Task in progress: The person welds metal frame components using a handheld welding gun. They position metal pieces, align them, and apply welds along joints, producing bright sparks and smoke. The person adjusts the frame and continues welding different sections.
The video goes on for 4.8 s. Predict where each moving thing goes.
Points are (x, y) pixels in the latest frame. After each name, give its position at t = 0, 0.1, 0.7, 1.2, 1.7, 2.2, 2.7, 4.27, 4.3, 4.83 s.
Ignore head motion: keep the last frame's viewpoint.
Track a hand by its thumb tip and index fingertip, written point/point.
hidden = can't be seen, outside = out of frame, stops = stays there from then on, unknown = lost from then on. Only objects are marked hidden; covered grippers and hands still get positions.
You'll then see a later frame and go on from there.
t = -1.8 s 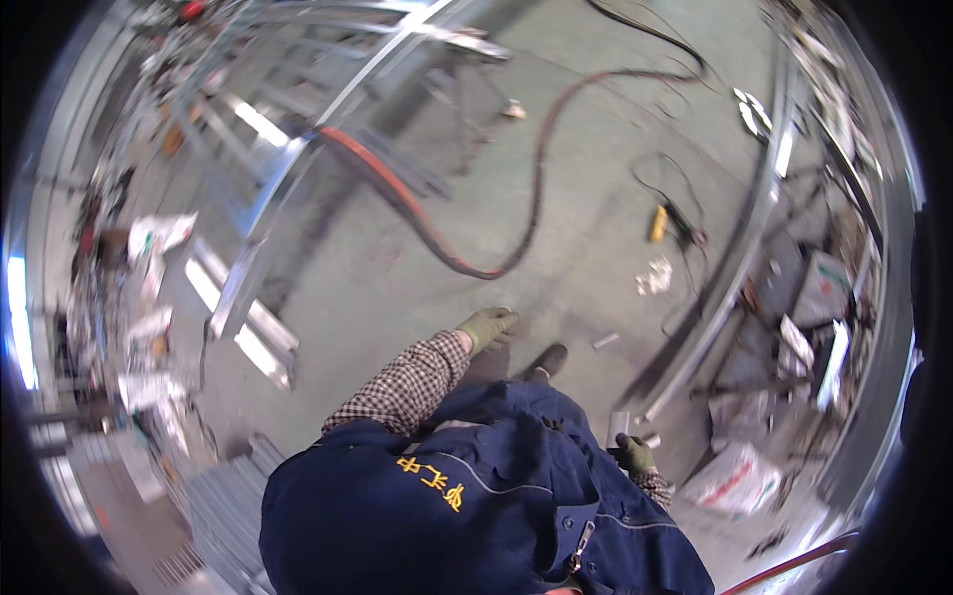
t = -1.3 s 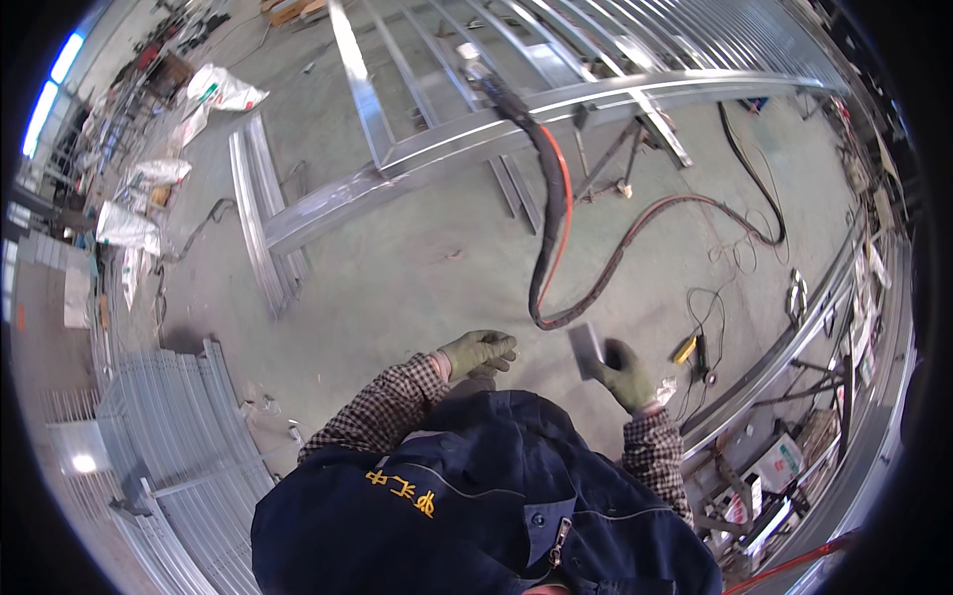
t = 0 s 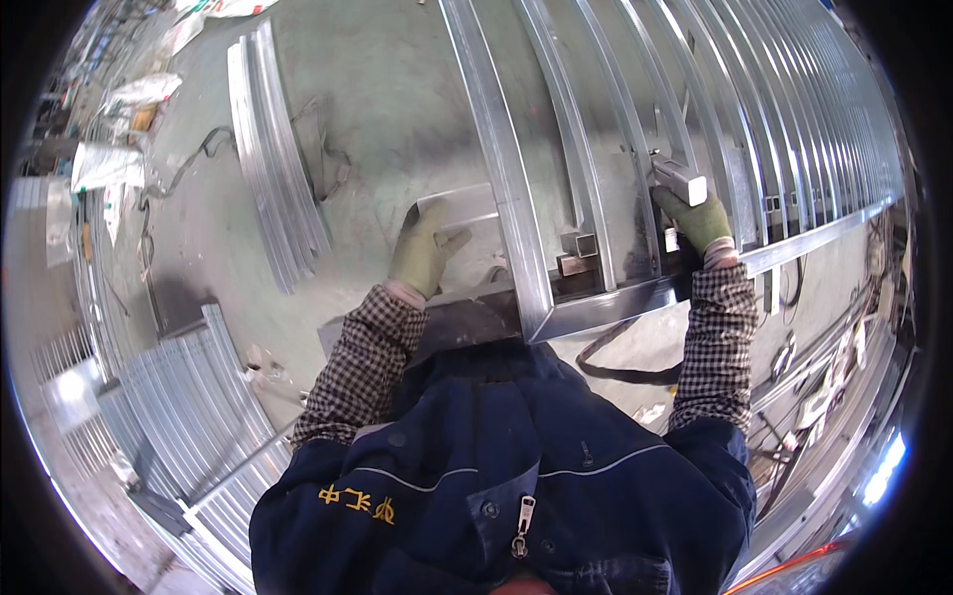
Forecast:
handheld welding gun: (679, 181) (683, 187) (656, 355) (493, 393) (467, 390) (452, 380) (450, 371) (438, 356) stops
left hand: (443, 205)/(447, 196) (441, 208)/(451, 203) (458, 221)/(480, 204) (475, 208)/(487, 213) (488, 190)/(492, 207) (487, 199)/(489, 206) (487, 196)/(489, 206) (493, 193)/(494, 205) stops
right hand: (658, 194)/(669, 183) (661, 196)/(671, 188) (617, 356)/(633, 335) (469, 391)/(492, 376) (454, 379)/(454, 371) (425, 370)/(456, 359) (425, 368)/(452, 349) (410, 354)/(454, 337) (408, 353)/(456, 336) (414, 353)/(446, 335)

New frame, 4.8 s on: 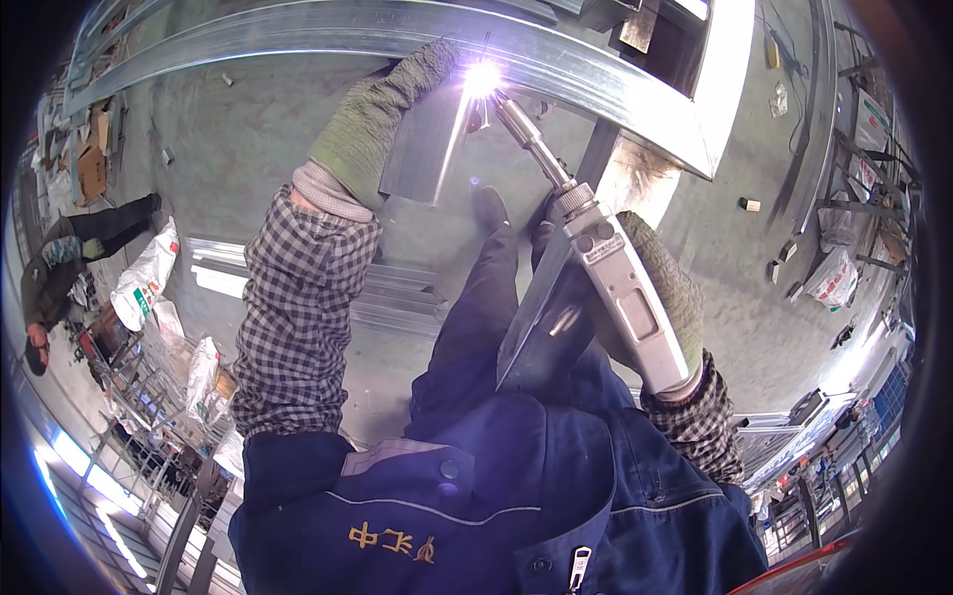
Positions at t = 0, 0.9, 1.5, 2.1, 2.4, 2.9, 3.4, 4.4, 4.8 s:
handheld welding gun: (616, 280) (685, 277) (760, 128) (734, 38) (744, 32) (750, 17) (757, 23) (754, 35) (760, 40)
short rectangular metal tube: (427, 141) (411, 108) (432, 117) (441, 131) (442, 134) (431, 141) (434, 138) (416, 146) (416, 146)
left hand: (430, 60)/(454, 67) (384, 114)/(396, 87) (412, 174)/(446, 162) (441, 184)/(450, 171) (448, 192)/(453, 173) (446, 189)/(449, 174) (451, 193)/(449, 170) (511, 309)/(482, 282) (518, 313)/(497, 296)
right hand: (594, 305)/(603, 250) (664, 294)/(667, 226) (741, 213)/(719, 139) (750, 130)/(727, 92) (752, 130)/(739, 102) (772, 107)/(747, 81) (764, 108)/(747, 90) (778, 123)/(749, 88) (779, 127)/(761, 99)

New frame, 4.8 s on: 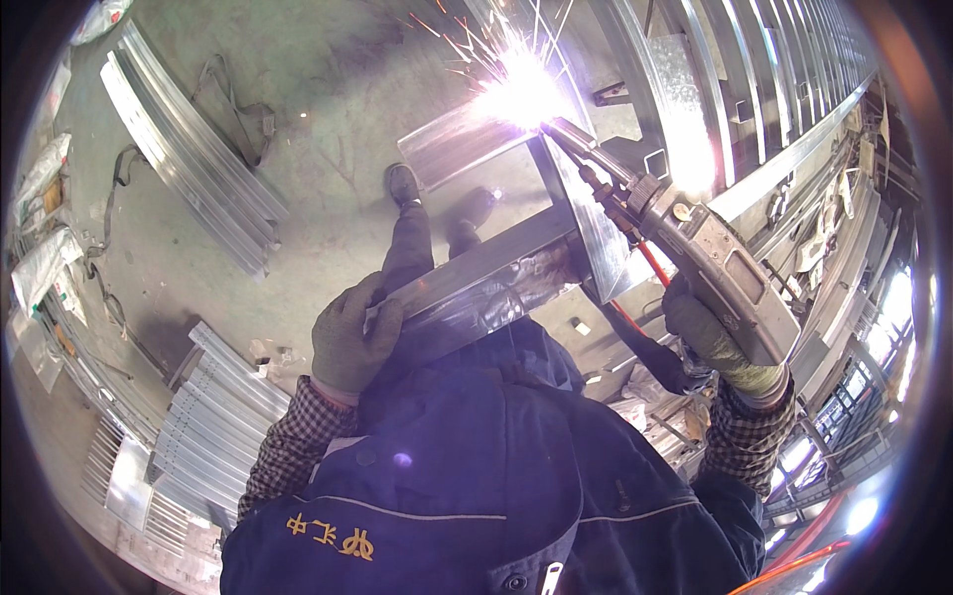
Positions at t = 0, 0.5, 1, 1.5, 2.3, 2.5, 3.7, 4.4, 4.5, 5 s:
handheld welding gun: (712, 265) (709, 270) (707, 273) (704, 268) (702, 274) (700, 274) (682, 360) (752, 288) (766, 290) (768, 303)
left hand: (389, 304)/(378, 279) (388, 303)/(379, 276) (391, 302)/(378, 276) (383, 300)/(376, 275) (384, 298)/(376, 273) (381, 296)/(373, 273) (361, 282)/(352, 261) (459, 271)/(439, 250) (589, 215)/(579, 191) (764, 180)/(762, 164)
right hand: (681, 312)/(682, 289) (686, 315)/(681, 290) (673, 334)/(677, 283) (670, 319)/(672, 297) (679, 319)/(677, 291) (672, 326)/(671, 295) (655, 383)/(672, 340) (737, 318)/(744, 270) (745, 312)/(764, 275) (755, 315)/(766, 288)

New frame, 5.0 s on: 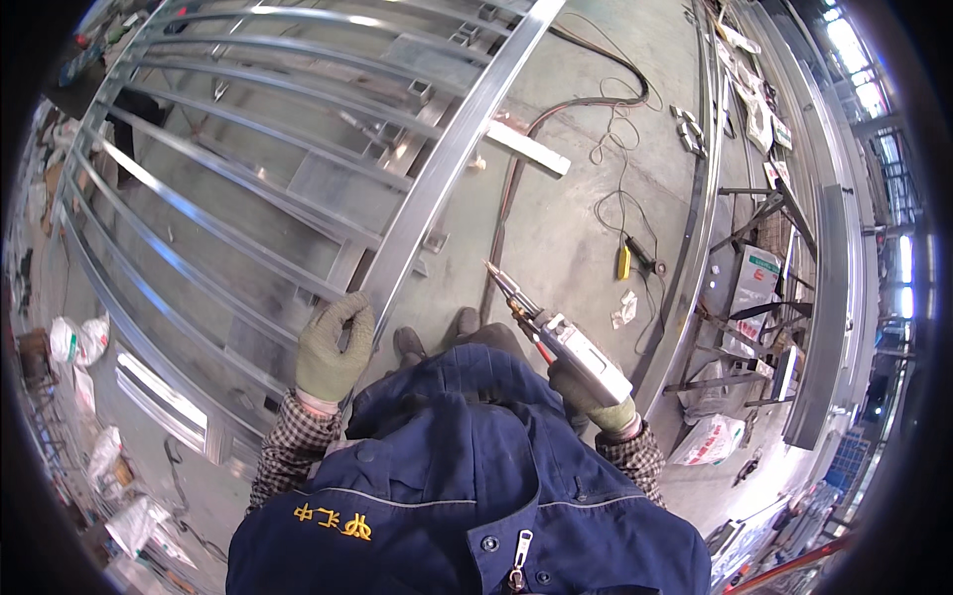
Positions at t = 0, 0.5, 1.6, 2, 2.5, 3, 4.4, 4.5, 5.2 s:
handheld welding gun: (576, 354) (669, 259) (670, 57) (632, 20) outside outside outside stops
left hand: (365, 314)/(361, 300) (503, 219)/(499, 206) (582, 81)/(572, 81) (547, 54)/(533, 49) (455, 18)/(413, 40) (452, 25)/(416, 43) (423, 141)/(418, 160) (422, 142)/(418, 160) (422, 145)/(425, 147)
right hand: (555, 386)/(560, 342) (661, 280)/(664, 247) (679, 67)/(674, 80) (643, 39)/(634, 36) outside outside outside stops

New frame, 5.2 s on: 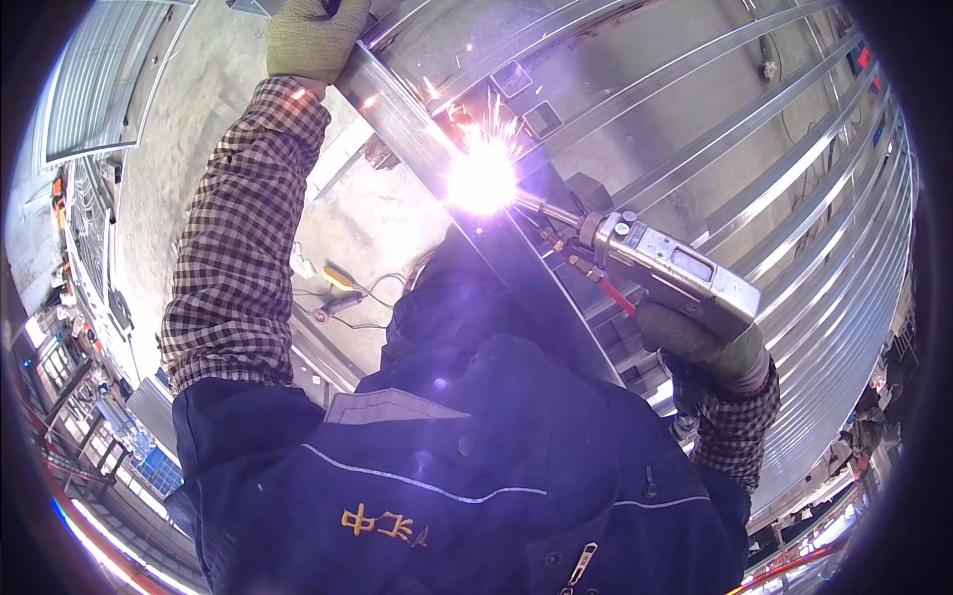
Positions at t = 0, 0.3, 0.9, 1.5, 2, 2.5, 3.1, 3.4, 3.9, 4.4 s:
handheld welding gun: (673, 265) (675, 269) (674, 277) (674, 289) (668, 288) (674, 300) (683, 359) (679, 341) (688, 348) (656, 358)
left hand: outside outside outside outside outside outside (654, 152)/(670, 106) (634, 235)/(696, 184) (613, 239)/(683, 184) (594, 220)/(666, 168)
right hand: (649, 332)/(642, 272) (648, 336)/(643, 277) (648, 343)/(641, 289) (648, 351)/(638, 295) (640, 345)/(632, 286) (645, 357)/(640, 298) (657, 402)/(664, 349) (652, 386)/(654, 336) (663, 391)/(670, 339) (634, 390)/(645, 346)

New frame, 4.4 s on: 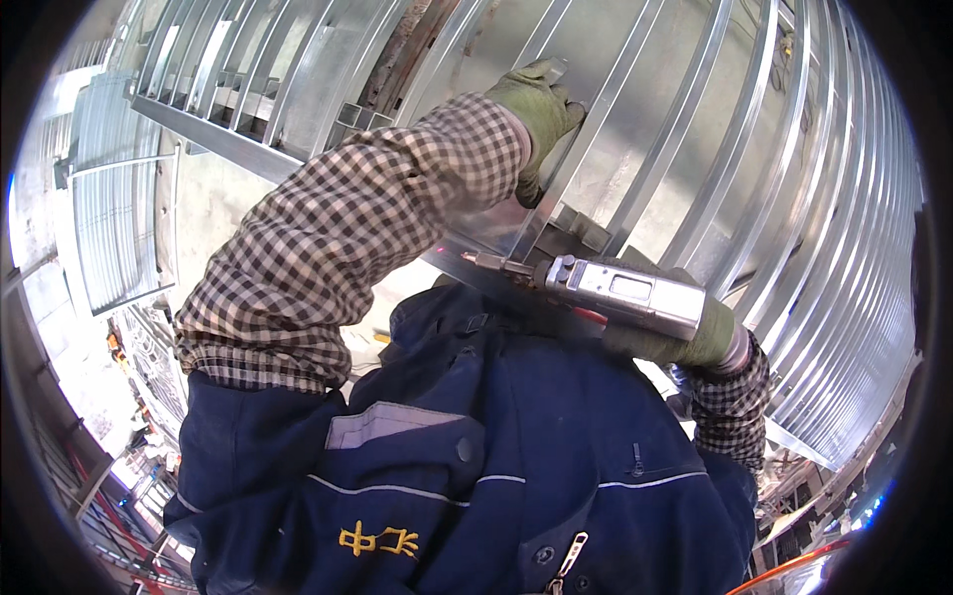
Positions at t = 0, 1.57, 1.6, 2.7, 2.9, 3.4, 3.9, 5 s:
handheld welding gun: (618, 293) (609, 267) (609, 267) (626, 269) (629, 271) (654, 276) (713, 316) (693, 280)
left hand: (520, 190)/(569, 106) (529, 211)/(598, 122) (529, 211)/(598, 122) (530, 204)/(599, 117) (533, 206)/(599, 119) (533, 196)/(597, 111) (530, 186)/(583, 108) (548, 188)/(592, 106)
right hand: (612, 339)/(592, 285) (601, 325)/(572, 269) (602, 326)/(573, 270) (623, 322)/(601, 273) (624, 323)/(603, 272) (653, 332)/(630, 283) (690, 359)/(687, 302) (690, 332)/(669, 276)

